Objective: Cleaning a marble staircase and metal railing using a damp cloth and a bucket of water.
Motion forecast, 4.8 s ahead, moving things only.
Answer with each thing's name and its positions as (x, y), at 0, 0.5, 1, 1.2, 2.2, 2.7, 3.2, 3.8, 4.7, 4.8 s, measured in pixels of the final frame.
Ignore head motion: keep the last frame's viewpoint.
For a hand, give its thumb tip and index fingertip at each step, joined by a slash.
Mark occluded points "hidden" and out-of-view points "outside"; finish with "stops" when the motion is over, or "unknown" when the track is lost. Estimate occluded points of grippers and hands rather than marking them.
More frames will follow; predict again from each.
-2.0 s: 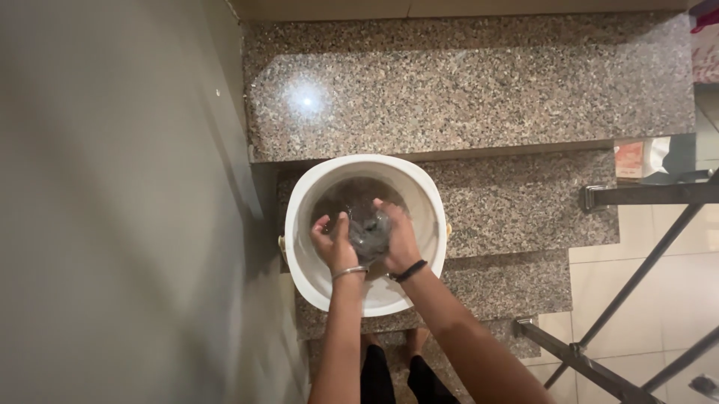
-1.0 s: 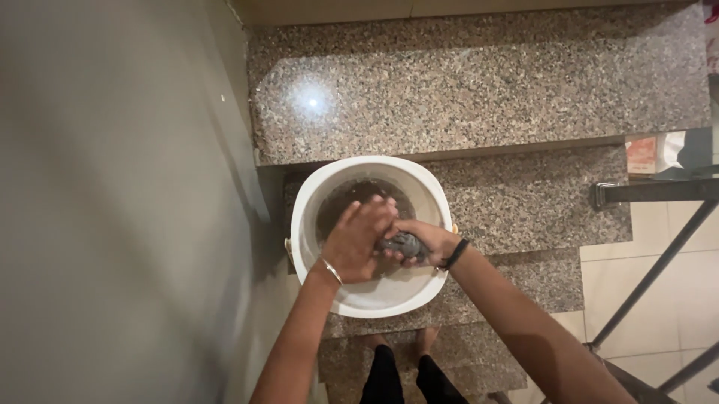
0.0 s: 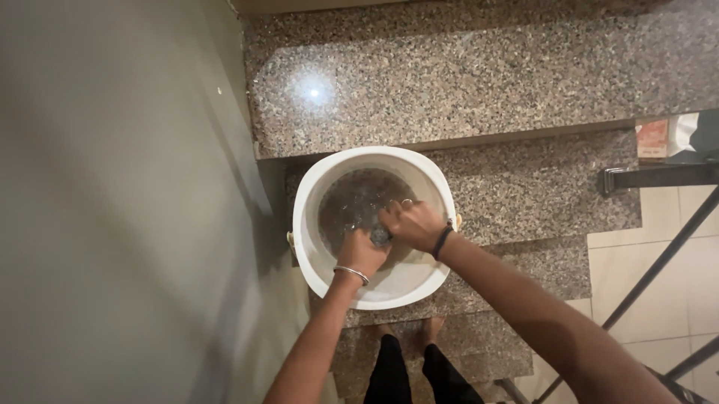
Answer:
gray cleaning cloth: (380, 235) (381, 233) (440, 268) (510, 292) outside outside outside outside outside outside
left hand: (392, 244)/(381, 239) (383, 246)/(370, 235) (432, 270)/(422, 255) (501, 284)/(487, 276) (682, 211)/(682, 201) outside outside outside/(688, 119) outside outside
right hand: (392, 223)/(391, 216) (398, 230)/(393, 209) (462, 244)/(452, 235) (511, 306)/(511, 274) outside outside outside outside outside outside

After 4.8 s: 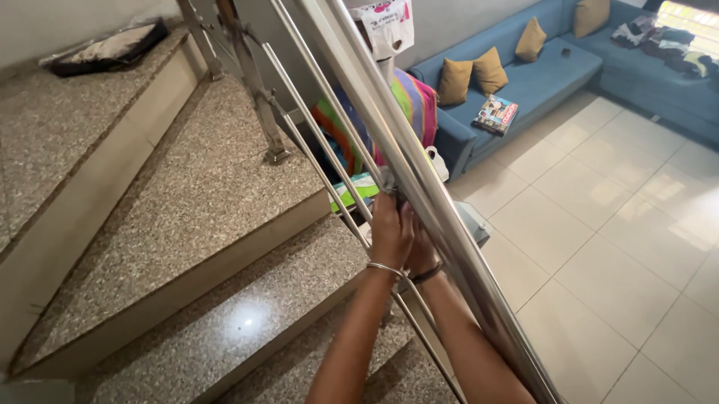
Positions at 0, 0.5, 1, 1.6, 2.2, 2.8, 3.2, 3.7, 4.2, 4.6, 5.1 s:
gray cleaning cloth: (392, 189) (407, 198) (405, 206) (409, 219) (403, 235) (416, 229) (415, 248) (427, 259) (431, 244) (434, 262) (431, 238)
left hand: (406, 207)/(398, 185) (413, 206)/(405, 193) (402, 217)/(403, 205) (413, 237)/(404, 218) (399, 241)/(398, 231) (419, 240)/(410, 235) (428, 266)/(424, 244) (414, 267)/(412, 255) (436, 253)/(423, 228) (420, 264)/(413, 253) (439, 238)/(413, 216)
right hand: (416, 214)/(416, 198) (424, 223)/(412, 217) (405, 244)/(417, 230) (410, 240)/(435, 214) (412, 248)/(421, 236) (423, 251)/(431, 237) (431, 270)/(436, 254) (425, 275)/(428, 259) (459, 229)/(454, 221) (438, 253)/(432, 242) (456, 238)/(449, 213)

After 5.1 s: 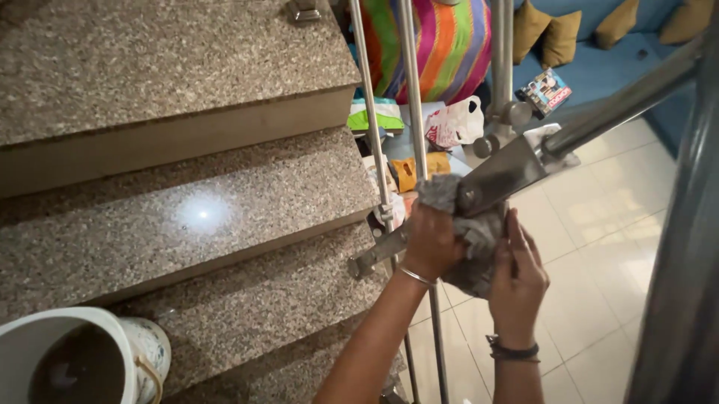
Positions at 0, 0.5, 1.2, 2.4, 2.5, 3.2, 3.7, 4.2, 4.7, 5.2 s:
gray cleaning cloth: (466, 230) (376, 302) (423, 252) (421, 252) (425, 254) (424, 282) (416, 256) (402, 289) (401, 308) (398, 312)
left hand: (469, 232)/(449, 195) (370, 313)/(369, 285) (436, 275)/(436, 256) (415, 270)/(409, 237) (417, 271)/(413, 242) (397, 277)/(401, 258) (412, 260)/(410, 230) (392, 290)/(384, 267) (378, 298)/(378, 283) (381, 300)/(385, 276)
right hand: (505, 243)/(512, 209) (435, 317)/(436, 299) (439, 273)/(445, 259) (446, 268)/(435, 257) (450, 271)/(435, 259) (434, 286)/(442, 274) (417, 257)/(414, 240) (406, 287)/(415, 272) (403, 313)/(410, 303) (391, 321)/(400, 306)

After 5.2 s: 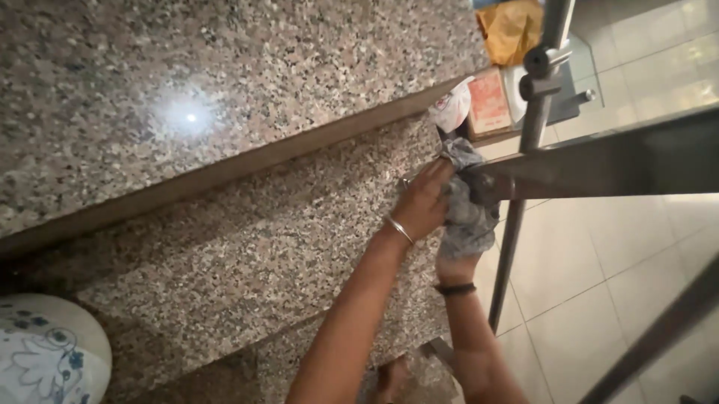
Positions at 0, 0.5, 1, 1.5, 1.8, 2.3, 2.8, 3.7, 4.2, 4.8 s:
gray cleaning cloth: (467, 211) (442, 207) (434, 224) (503, 272) outside hidden outside outside outside hidden
left hand: (444, 194)/(453, 160) (422, 195)/(425, 176) (416, 227)/(427, 205) (429, 254)/(425, 232) outside unknown
right hand: (450, 222)/(466, 202) (433, 224)/(435, 212) (424, 241)/(426, 220) (552, 276)/(555, 255) unknown

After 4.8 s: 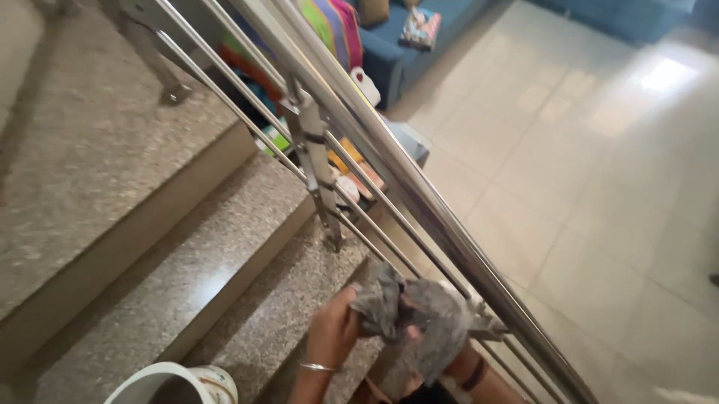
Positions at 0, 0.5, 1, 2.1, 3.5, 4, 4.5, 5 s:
gray cleaning cloth: (410, 316) (383, 215) (327, 128) (346, 166) (451, 251) (490, 329) (457, 259) (350, 70)
left hand: (357, 302)/(361, 291) (323, 199)/(333, 231) (330, 132)/(322, 90) (374, 193)/(347, 152) (460, 272)/(433, 242) (507, 359)/(481, 323) (461, 278)/(427, 238) (373, 98)/(361, 52)
right hand: (405, 315)/(416, 289) (418, 163)/(422, 154) (359, 131)/(368, 110) (388, 188)/(378, 151) (471, 271)/(465, 228) (514, 354)/(528, 318) (482, 279)/(485, 238) (382, 90)/(371, 62)

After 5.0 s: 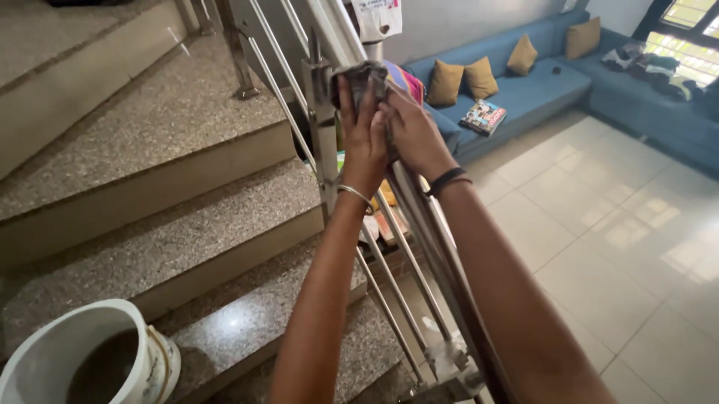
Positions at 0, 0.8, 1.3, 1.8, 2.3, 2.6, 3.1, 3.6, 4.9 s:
gray cleaning cloth: (363, 90) (430, 292) (434, 327) (417, 237) (369, 126) (389, 160) (431, 304) (403, 325) (352, 232)
left hand: (376, 113)/(373, 78) (427, 322)/(418, 285) (408, 333)/(417, 315) (401, 251)/(416, 224) (364, 145)/(369, 108) (386, 172)/(391, 152) (433, 317)/(440, 303) (411, 333)/(383, 308) (354, 216)/(350, 214)
right hand: (385, 109)/(383, 90) (425, 322)/(431, 288) (424, 343)/(428, 330) (416, 261)/(418, 243) (374, 153)/(371, 136) (391, 190)/(390, 173) (435, 333)/(436, 315) (411, 350)/(418, 331) (359, 248)/(361, 231)

